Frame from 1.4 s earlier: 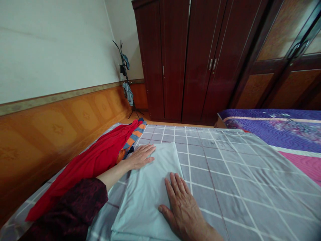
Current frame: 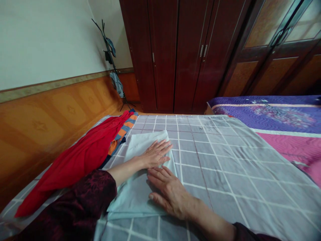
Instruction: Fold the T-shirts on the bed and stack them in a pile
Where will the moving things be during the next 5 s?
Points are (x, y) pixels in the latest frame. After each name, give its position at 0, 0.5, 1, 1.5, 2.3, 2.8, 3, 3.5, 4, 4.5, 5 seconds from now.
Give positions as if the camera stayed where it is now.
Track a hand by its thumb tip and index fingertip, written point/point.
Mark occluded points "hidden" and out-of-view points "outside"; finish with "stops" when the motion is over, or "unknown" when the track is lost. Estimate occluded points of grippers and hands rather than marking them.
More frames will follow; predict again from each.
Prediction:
left hand: (169, 157)/(172, 145) (151, 180)/(154, 159) (108, 206)/(119, 195) (105, 216)/(107, 213) (105, 209)/(104, 213) (104, 211)/(111, 209) (103, 213)/(106, 213) (100, 210)/(107, 204) (107, 208)/(109, 210) (105, 211)/(108, 216) (121, 214)/(118, 218)
right hand: (148, 205)/(147, 180) (156, 184)/(164, 162) (156, 187)/(156, 168) (139, 211)/(136, 213) (124, 207)/(121, 212) (123, 210)/(120, 214) (123, 211)/(120, 215) (118, 215)/(119, 216) (119, 211)/(119, 214) (178, 207)/(169, 197) (152, 193)/(151, 177)

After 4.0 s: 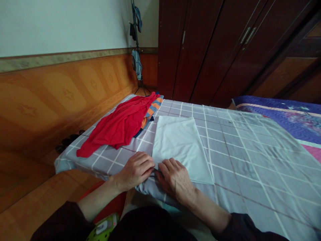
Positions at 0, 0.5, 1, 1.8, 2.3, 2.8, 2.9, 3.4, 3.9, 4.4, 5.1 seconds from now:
pale blue folded T-shirt: (178, 146) (177, 145) (177, 145) (176, 150) (177, 148) (185, 142) (189, 140) (271, 150) (285, 163) (283, 162) (260, 162)
left hand: (152, 167)/(154, 168) (149, 168)/(152, 172) (164, 173)/(161, 175) (171, 120)/(174, 118) (185, 121)/(184, 120) (190, 122)/(186, 122) (195, 119)/(190, 120) (264, 114)/(254, 113) (263, 152)/(265, 149) (256, 171)/(262, 175) (230, 126)/(227, 125)
right hand: (159, 171)/(160, 173) (211, 180)/(202, 171) (189, 165)/(187, 152) (211, 174)/(214, 168) (209, 184)/(210, 184) (209, 177)/(211, 176) (215, 178)/(218, 176) outside outside outside outside

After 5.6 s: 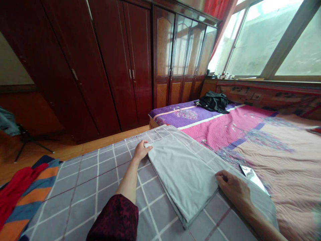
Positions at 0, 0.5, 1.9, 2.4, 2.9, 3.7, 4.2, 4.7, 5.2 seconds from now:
pale blue folded T-shirt: (182, 171) (162, 165) stops
red T-shirt with cartoon eyes: (14, 187) (14, 187) (14, 187) (14, 187) (14, 187) hidden outside outside outside
left hand: (149, 147)/(147, 143) (160, 150)/(160, 146) (170, 159)/(164, 146) (162, 157)/(159, 146) outside outside outside outside outside/(72, 229)
right hand: (219, 175)/(217, 177) (216, 173)/(214, 168) (179, 174)/(174, 159) unknown

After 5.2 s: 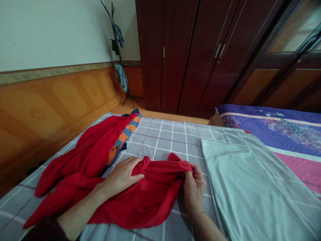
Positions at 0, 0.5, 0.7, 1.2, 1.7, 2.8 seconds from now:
red T-shirt with cartoon eyes: (134, 195) (135, 190) (135, 190) (149, 188) (170, 191) (184, 200)
left hand: (141, 173)/(145, 159) (126, 155)/(129, 153) (134, 165)/(133, 167) (125, 164)/(129, 168) (134, 164)/(139, 152) (106, 206)/(116, 186)
right hand: (185, 165)/(185, 164) (187, 163)/(188, 163) (185, 163)/(186, 163) (209, 161)/(213, 149) (218, 169)/(218, 167) (260, 200)/(260, 196)

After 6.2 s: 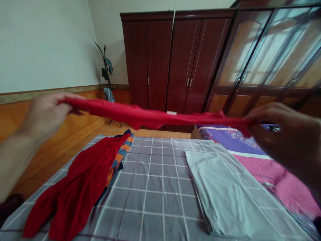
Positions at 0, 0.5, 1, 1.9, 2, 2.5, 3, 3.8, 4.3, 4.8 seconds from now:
red T-shirt with cartoon eyes: (158, 118) (152, 188) (149, 186) (153, 177) stops
left hand: (76, 104)/(82, 100) (72, 203)/(80, 204) unknown

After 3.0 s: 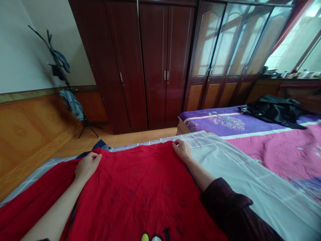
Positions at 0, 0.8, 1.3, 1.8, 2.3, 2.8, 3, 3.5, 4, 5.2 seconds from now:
red T-shirt with cartoon eyes: (144, 201) (145, 202) (144, 201) (145, 201) (148, 201) (149, 200) (150, 200) (144, 208) stops
right hand: (174, 144)/(172, 145) (165, 152)/(166, 152) (179, 144)/(178, 147) (180, 144)/(181, 146) (179, 144)/(180, 148) (178, 144)/(180, 147) (175, 146)/(177, 147) (170, 147)/(168, 146) (169, 149)/(169, 144) (198, 188)/(199, 191)

